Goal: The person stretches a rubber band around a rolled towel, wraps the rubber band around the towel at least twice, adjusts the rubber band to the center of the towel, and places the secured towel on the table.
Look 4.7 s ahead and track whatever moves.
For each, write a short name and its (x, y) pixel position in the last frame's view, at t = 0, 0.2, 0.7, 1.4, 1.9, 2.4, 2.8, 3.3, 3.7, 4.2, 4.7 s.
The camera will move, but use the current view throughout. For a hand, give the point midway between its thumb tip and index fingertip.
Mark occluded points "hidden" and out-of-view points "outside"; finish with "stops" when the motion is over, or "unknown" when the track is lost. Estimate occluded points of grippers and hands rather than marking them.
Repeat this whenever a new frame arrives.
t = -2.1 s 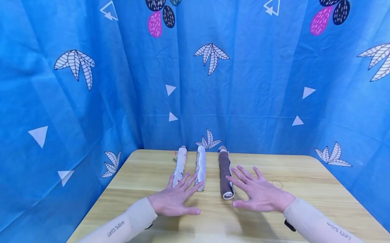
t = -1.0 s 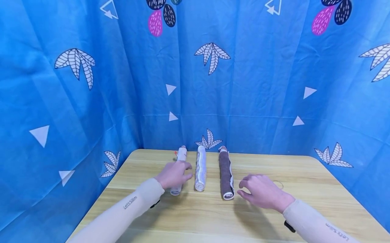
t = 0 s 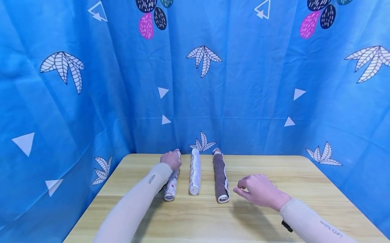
white patterned rolled towel: (173, 177) (173, 177) (170, 177) (169, 166) (175, 169) (176, 170) (178, 172) (180, 174) (181, 175) (183, 177) (187, 180)
left hand: (176, 160) (174, 162) (172, 160) (175, 160) (183, 162) (185, 161) (185, 165) (188, 168) (190, 168) (194, 170) (197, 176)
right hand: (234, 193) (235, 193) (236, 196) (236, 198) (240, 197) (249, 194) (254, 194) (256, 193) (257, 191) (259, 192) (260, 194)

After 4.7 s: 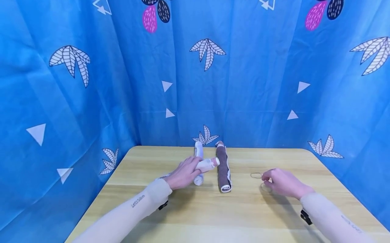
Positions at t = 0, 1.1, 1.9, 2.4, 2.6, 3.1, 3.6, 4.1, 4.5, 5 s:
white patterned rolled towel: (191, 170) (192, 174) (195, 176) (196, 176) (196, 176) (196, 177) (195, 176) (196, 177) stops
thin rubber band: (257, 175) (257, 175) (256, 176) (257, 176) (255, 176) (251, 177) (248, 177) (243, 178) (237, 177) (233, 175)
left hand: (201, 167) (204, 171) (208, 174) (210, 175) (210, 175) (211, 175) (210, 175) (210, 175) (211, 174) (213, 173)
right hand: (262, 184) (256, 178) (258, 180) (255, 176) (253, 176) (246, 175) (244, 175) (238, 178) (234, 176) (231, 172)

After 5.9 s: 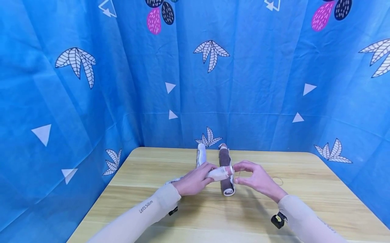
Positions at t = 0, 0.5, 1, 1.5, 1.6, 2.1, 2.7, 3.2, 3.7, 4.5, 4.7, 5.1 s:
white patterned rolled towel: (201, 178) (203, 178) (204, 179) (209, 179) (210, 179) (202, 176) (209, 194) (213, 196) (206, 187) (208, 191) (210, 193) (212, 197)
thin rubber band: (235, 179) (232, 177) (228, 175) (222, 174) (221, 174) (224, 171) (234, 168) (231, 172) (228, 166) (230, 167) (234, 167) (231, 171)
left hand: (215, 175) (217, 176) (218, 176) (221, 178) (220, 177) (209, 161) (220, 176) (223, 180) (215, 168) (216, 170) (218, 174) (220, 177)
right hand: (231, 175) (225, 174) (219, 175) (218, 174) (218, 173) (227, 176) (238, 149) (230, 156) (236, 152) (233, 157) (231, 159) (230, 159)

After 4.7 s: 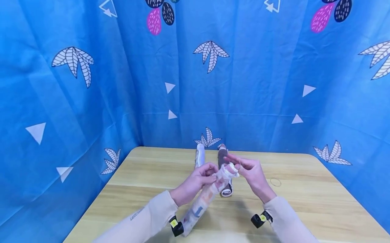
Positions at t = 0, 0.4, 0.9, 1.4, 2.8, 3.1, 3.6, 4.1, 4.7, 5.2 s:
white patterned rolled towel: (208, 194) (209, 197) (212, 190) (205, 197) (210, 183) (208, 188) (207, 188) (210, 182) (211, 185) (207, 188)
thin rubber band: (232, 168) (229, 172) (228, 175) (219, 169) hidden (218, 178) (220, 178) (225, 178) (225, 180) (220, 180)
left hand: (216, 175) (218, 177) (223, 181) (213, 171) (218, 183) (218, 179) (217, 178) (223, 178) (218, 188) (217, 186)
right hand: (229, 160) (228, 159) (228, 162) (228, 165) (214, 182) (217, 178) (220, 175) stops

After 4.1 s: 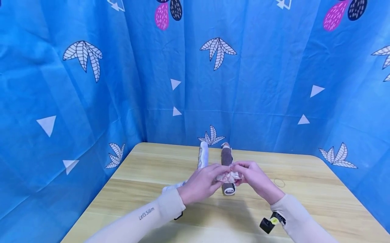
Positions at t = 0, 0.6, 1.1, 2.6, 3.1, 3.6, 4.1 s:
white patterned rolled towel: (213, 180) (214, 183) (211, 186) (213, 190) (216, 185) (217, 186) (219, 187)
left hand: (226, 177) (222, 186) (220, 184) (220, 189) (222, 183) (224, 185) (223, 188)

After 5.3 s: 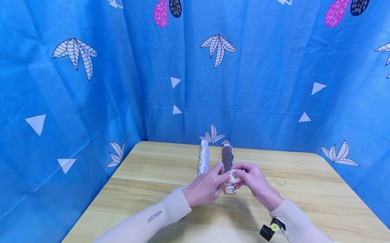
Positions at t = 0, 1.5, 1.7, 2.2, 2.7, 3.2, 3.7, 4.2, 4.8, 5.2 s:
thin rubber band: (230, 178) (228, 178) (227, 177) (228, 178) (232, 175) (235, 175) (233, 175) (226, 178) (221, 177) (221, 176)
left hand: (224, 185) (227, 186) (226, 183) (228, 184) (229, 177) (231, 180) (228, 184) (222, 185) (221, 179) (221, 179)

